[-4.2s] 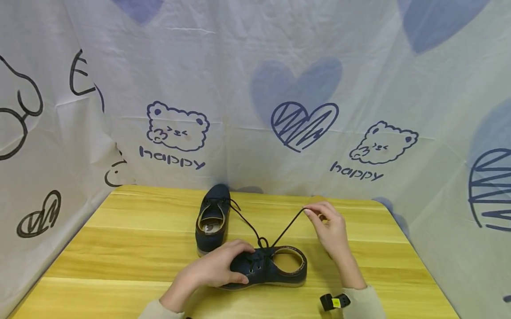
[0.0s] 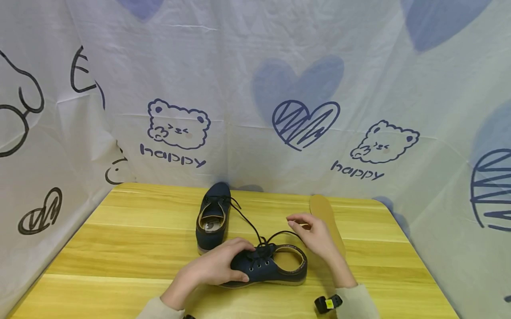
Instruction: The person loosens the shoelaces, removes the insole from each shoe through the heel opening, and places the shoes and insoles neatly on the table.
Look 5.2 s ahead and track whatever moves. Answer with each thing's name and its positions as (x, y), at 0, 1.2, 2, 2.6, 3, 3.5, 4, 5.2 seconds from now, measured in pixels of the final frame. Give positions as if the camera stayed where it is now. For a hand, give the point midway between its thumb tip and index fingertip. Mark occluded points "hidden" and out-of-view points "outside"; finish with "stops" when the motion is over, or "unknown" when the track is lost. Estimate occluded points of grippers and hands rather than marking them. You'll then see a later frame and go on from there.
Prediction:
black shoelace: (271, 239) (266, 245) (279, 243) (284, 265) (271, 256) (271, 256) (266, 252) (264, 253)
right hand: (285, 218) (263, 238) (290, 231) (306, 278) (295, 295) (287, 253) (268, 244) (263, 247)

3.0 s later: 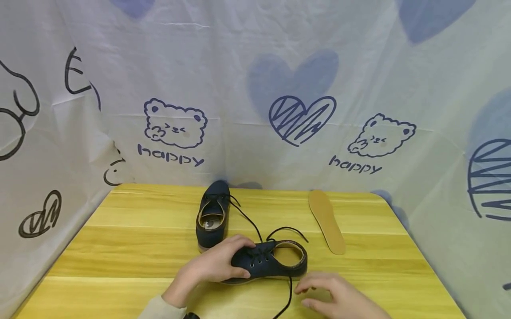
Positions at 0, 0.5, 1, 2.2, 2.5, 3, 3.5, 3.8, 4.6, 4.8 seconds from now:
right hand: (295, 289) (287, 249) (268, 240) (263, 244) (263, 242) (265, 238) (261, 239) (261, 244) (264, 235) (266, 234)

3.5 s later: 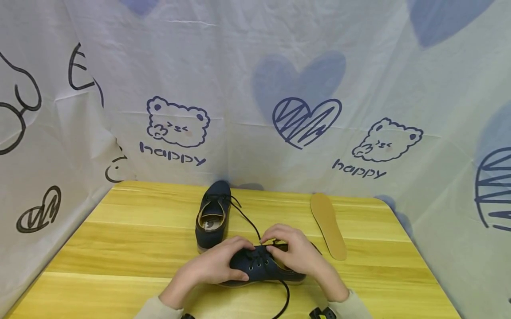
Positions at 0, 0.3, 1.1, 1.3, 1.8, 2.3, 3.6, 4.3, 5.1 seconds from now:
right hand: (261, 241) (261, 247) (265, 238) (267, 236) (264, 235) (263, 244) (268, 231) (265, 246) (271, 230)

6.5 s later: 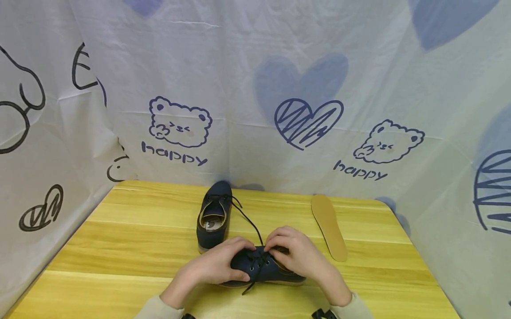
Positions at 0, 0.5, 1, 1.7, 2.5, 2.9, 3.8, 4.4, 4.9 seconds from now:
black shoelace: (263, 254) (265, 252) (272, 246) (269, 248) (262, 256) (263, 256) (274, 243) (280, 243) (283, 243)
right hand: (265, 246) (268, 241) (277, 233) (271, 240) (266, 251) (266, 250) (279, 226) (282, 222) (284, 223)

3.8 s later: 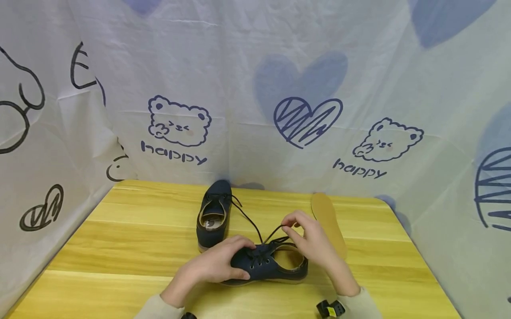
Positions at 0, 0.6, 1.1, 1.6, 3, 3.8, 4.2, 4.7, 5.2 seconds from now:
dark navy lace-up shoe: (264, 264) (263, 264) (264, 264) (264, 264) (283, 270) (264, 258) (258, 258) stops
black shoelace: (273, 241) (279, 242) (282, 242) (300, 247) stops
left hand: (252, 256) (253, 256) (253, 256) (252, 256) (268, 251) (250, 244) (249, 247) stops
right hand: (279, 225) (282, 221) (284, 222) (283, 239) (306, 256) (280, 258) (267, 259) (264, 251) (268, 250)

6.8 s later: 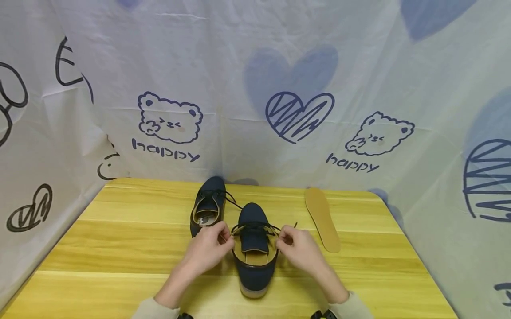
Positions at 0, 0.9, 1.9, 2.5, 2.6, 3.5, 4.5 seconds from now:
dark navy lace-up shoe: (255, 249) (255, 250) (255, 250) (262, 254) (264, 255) (271, 258) (257, 262)
left hand: (230, 236) (241, 221) (244, 217) (245, 228) (247, 231) (254, 242) (237, 253)
right hand: (276, 239) (268, 242) (255, 270) (274, 278) (280, 279) (307, 259) (292, 250)

